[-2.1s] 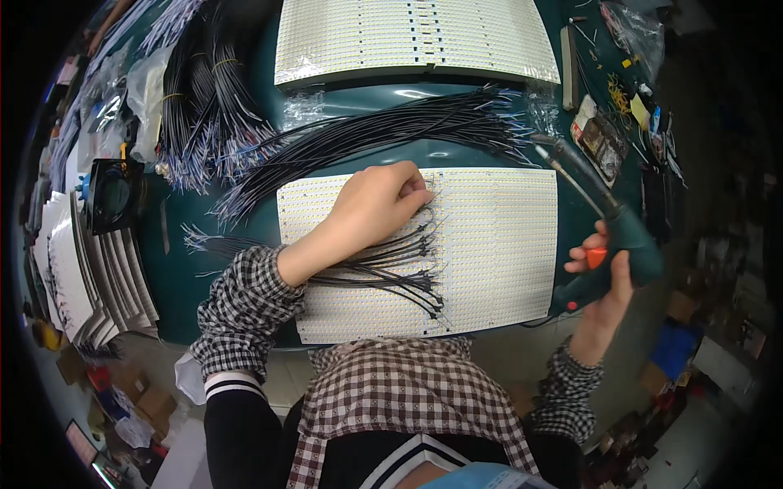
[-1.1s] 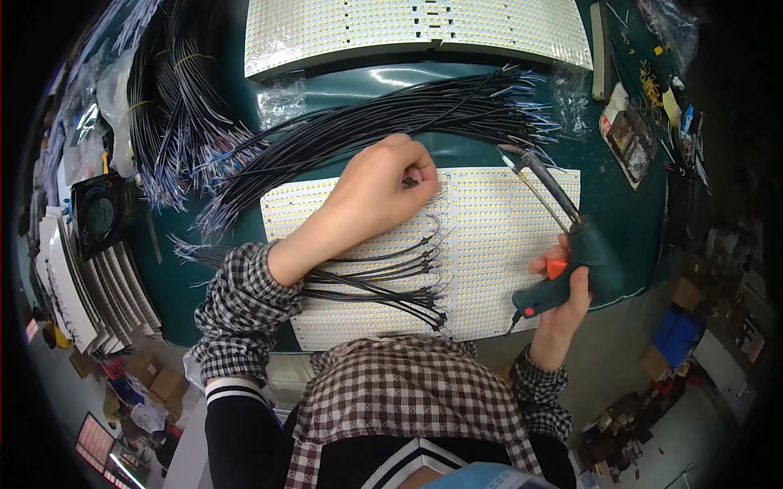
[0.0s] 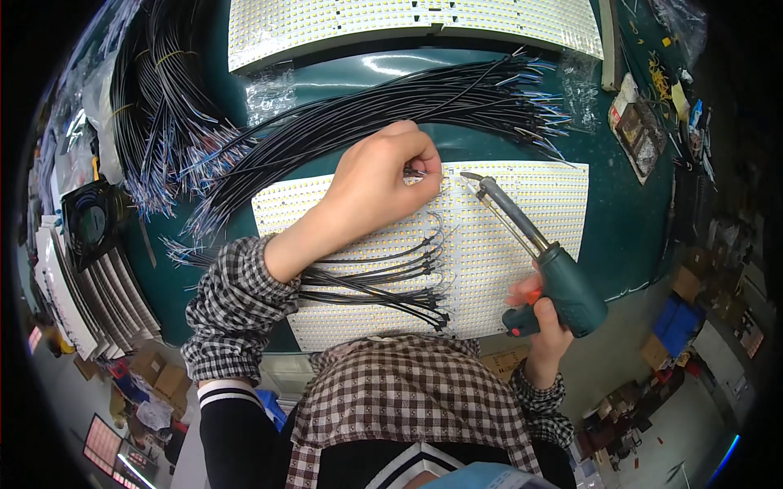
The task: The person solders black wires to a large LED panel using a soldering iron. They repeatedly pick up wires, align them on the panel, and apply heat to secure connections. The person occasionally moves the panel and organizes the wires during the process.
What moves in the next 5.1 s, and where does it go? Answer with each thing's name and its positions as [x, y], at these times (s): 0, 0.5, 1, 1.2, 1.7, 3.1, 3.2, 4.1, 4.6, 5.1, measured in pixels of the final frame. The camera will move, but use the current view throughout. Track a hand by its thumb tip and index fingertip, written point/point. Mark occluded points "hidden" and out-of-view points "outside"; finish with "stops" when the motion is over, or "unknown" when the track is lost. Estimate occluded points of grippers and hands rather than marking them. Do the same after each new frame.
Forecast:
green soldering gun: [552, 257] [542, 257] [538, 256] [537, 255] [548, 258] [542, 270] [539, 271] [530, 273] [540, 274] [554, 274]
black two-core wire: [411, 172] [412, 173] [411, 173] [411, 172] [412, 172] hidden hidden hidden hidden [344, 213]
left hand: [433, 178]/[427, 173] [433, 178]/[427, 175] [433, 179]/[427, 174] [433, 179]/[427, 174] [434, 178]/[426, 175] [434, 194]/[428, 186] [433, 194]/[427, 187] unknown
right hand: [538, 301]/[537, 259] [525, 300]/[523, 285] [519, 297]/[518, 283] [518, 297]/[519, 284] [532, 301]/[535, 262] [524, 310]/[524, 286] [520, 311]/[518, 294] [507, 310]/[507, 303] [517, 314]/[517, 304] [538, 314]/[537, 276]

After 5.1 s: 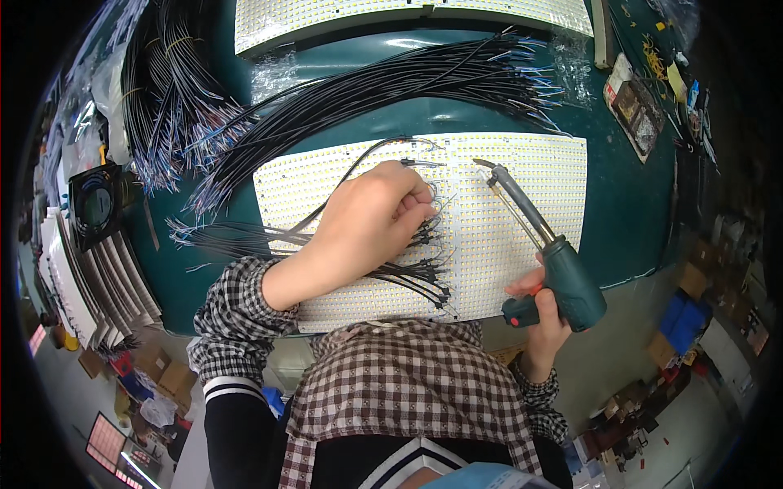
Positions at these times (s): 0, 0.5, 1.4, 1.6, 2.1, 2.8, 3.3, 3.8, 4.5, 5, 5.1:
green soldering gun: [557, 249] [565, 253] [547, 260] [543, 262] [533, 263] [535, 264] [548, 264] [560, 268] [558, 271] [544, 277] [536, 279]
left hand: [426, 212]/[418, 202] [431, 193]/[430, 183] [434, 180]/[430, 174] [435, 183]/[429, 178] [433, 181]/[430, 176] [432, 181]/[429, 177] [436, 201]/[436, 185] [428, 207]/[431, 195] [437, 199]/[434, 193] stops
right hand: [541, 289]/[540, 253] [550, 293]/[547, 255] [528, 299]/[534, 265] [526, 305]/[529, 266] [507, 302]/[509, 293] [513, 303]/[510, 289] [529, 302]/[527, 273] [544, 306]/[542, 267] [542, 310]/[541, 268] [525, 319]/[521, 285] [518, 318]/[513, 296]

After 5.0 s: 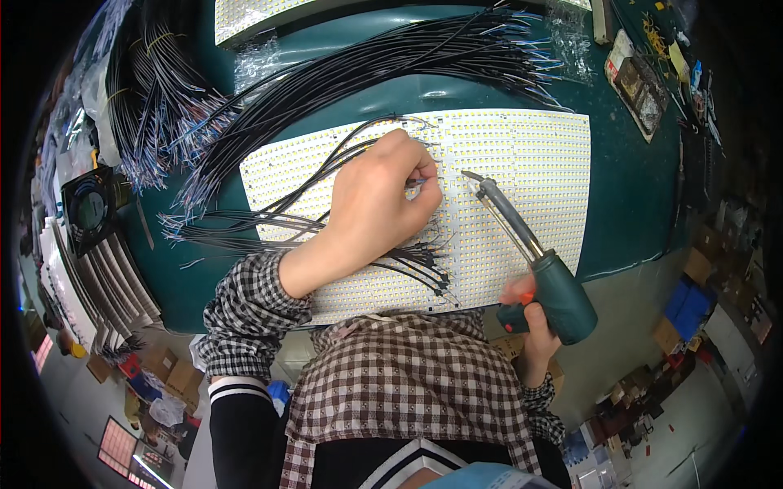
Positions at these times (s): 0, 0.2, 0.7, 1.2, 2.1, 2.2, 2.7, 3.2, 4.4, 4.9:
green soldering gun: [547, 263] [539, 265] [530, 262] [536, 264] [560, 262] [559, 263] [561, 264] [560, 267] [558, 270] [550, 271]
black two-core wire: hidden hidden hidden hidden [404, 222] [400, 216] [406, 200] [396, 194] [394, 197] [412, 197]
left hand: [428, 180]/[424, 174] [429, 181]/[424, 175] [429, 182]/[425, 176] [428, 181]/[424, 175] [422, 218]/[416, 213] [419, 214]/[413, 208] [425, 203]/[416, 198] [416, 196]/[413, 195] [421, 200]/[418, 190] [431, 193]/[426, 189]
right hand: [528, 308]/[523, 272] [521, 306]/[515, 284] [511, 303]/[506, 286] [513, 306]/[510, 286] [545, 303]/[540, 262] [544, 303]/[540, 262] [545, 304]/[543, 261] [543, 307]/[542, 264] [538, 310]/[539, 267] [531, 312]/[531, 268]

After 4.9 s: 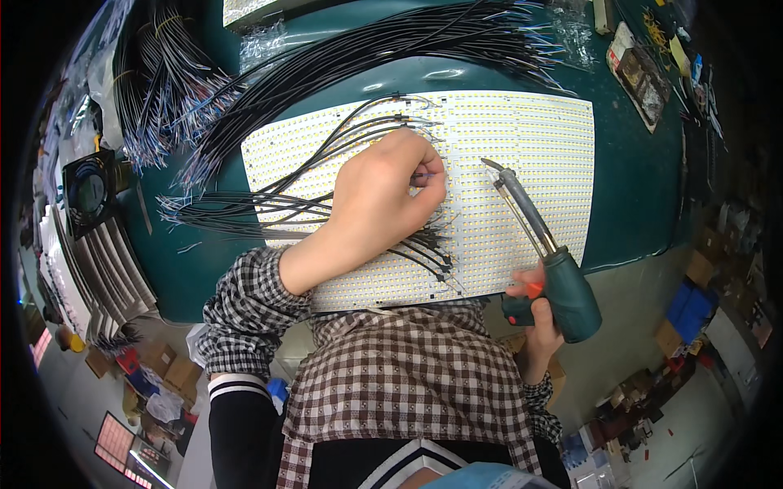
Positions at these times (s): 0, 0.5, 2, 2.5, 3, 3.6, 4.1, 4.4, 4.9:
green soldering gun: [558, 259] [549, 264] [542, 262] [559, 263] [561, 272] [545, 279] [535, 276] stops
left hand: [436, 177]/[431, 172] [435, 179]/[431, 175] [436, 181]/[432, 176] [420, 202]/[422, 191] [432, 185]/[428, 178] [433, 189]/[429, 184] stops
right hand: [539, 301]/[537, 257] [529, 305]/[526, 269] [514, 302]/[513, 288] [538, 304]/[536, 267] [539, 312]/[539, 269] [527, 321]/[517, 290] [515, 316]/[509, 299] stops

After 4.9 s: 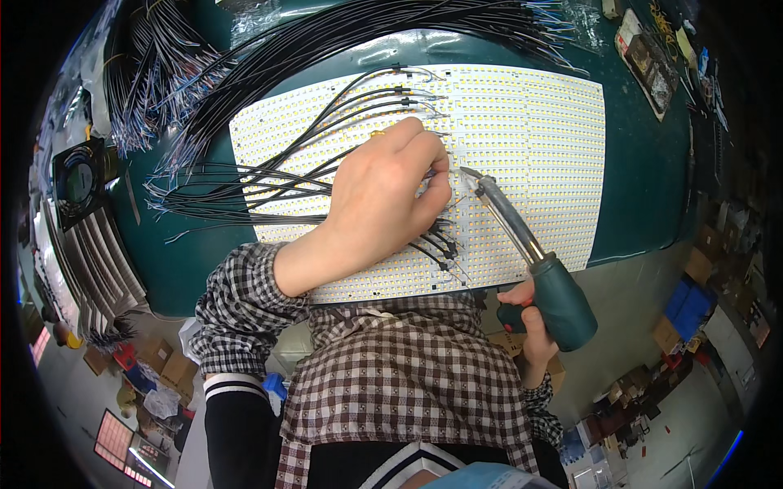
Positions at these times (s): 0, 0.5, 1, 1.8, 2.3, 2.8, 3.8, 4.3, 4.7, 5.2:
green soldering gun: [546, 267] [556, 267] [570, 265] [568, 274] [567, 273] [565, 275] [563, 272] [551, 274] [544, 272] [539, 272]
black two-core wire: hidden hidden hidden [415, 179] [420, 171] [413, 178] [424, 178] [435, 177] stops
left hand: [436, 173]/[433, 167] [436, 172]/[433, 167] [419, 201]/[422, 189] [434, 180]/[427, 175] [430, 175]/[422, 166] [431, 177]/[428, 172] [436, 182]/[432, 176] stops
right hand: [523, 309]/[515, 292] [536, 309]/[522, 290] [551, 307]/[549, 260] [546, 315]/[546, 269] [547, 315]/[548, 266] [545, 316]/[546, 268] [542, 315]/[544, 266] [533, 318]/[528, 277] [521, 317]/[516, 292] [519, 312]/[514, 294]

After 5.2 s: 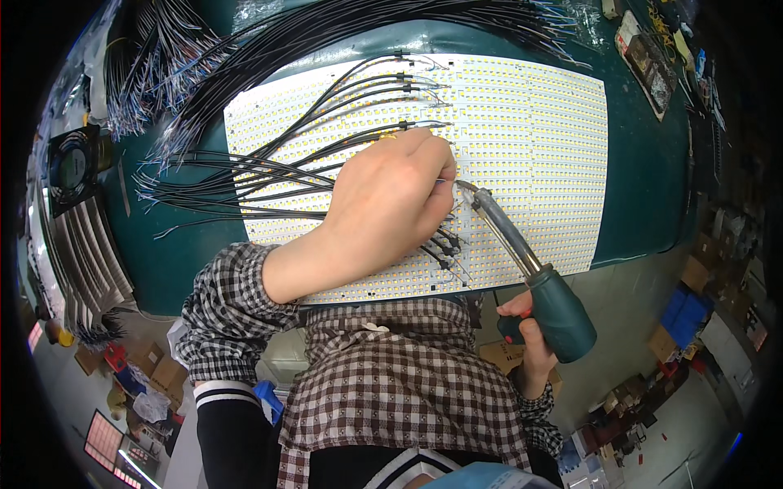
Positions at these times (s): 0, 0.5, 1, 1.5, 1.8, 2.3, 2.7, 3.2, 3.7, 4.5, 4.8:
green soldering gun: [542, 279] [553, 280] [564, 279] [571, 280] [570, 283] [565, 282] [556, 287] [542, 283] [537, 281] [560, 283] [563, 281]
black two-core wire: [442, 180] [442, 179] [336, 164] stops
black two-core wire: hidden hidden hidden [423, 205] [417, 185] [434, 187] [433, 189] [438, 192] [438, 190] [423, 192] [423, 192]
left hand: [439, 184]/[438, 178] [441, 183]/[438, 178] [403, 228]/[408, 212] [425, 210]/[427, 193] [431, 189]/[429, 180] [439, 191]/[433, 184] [436, 189]/[433, 182] [438, 193]/[434, 186] [436, 192]/[434, 184] [427, 233]/[421, 217] [429, 234]/[424, 209]
right hand: [522, 321]/[516, 302] [530, 325]/[521, 296] [546, 323]/[536, 281] [551, 324]/[546, 273] [549, 325]/[544, 276] [544, 326]/[541, 275] [537, 330]/[532, 283] [519, 327]/[514, 307] [515, 326]/[510, 307] [540, 326]/[529, 295] [542, 324]/[538, 280]

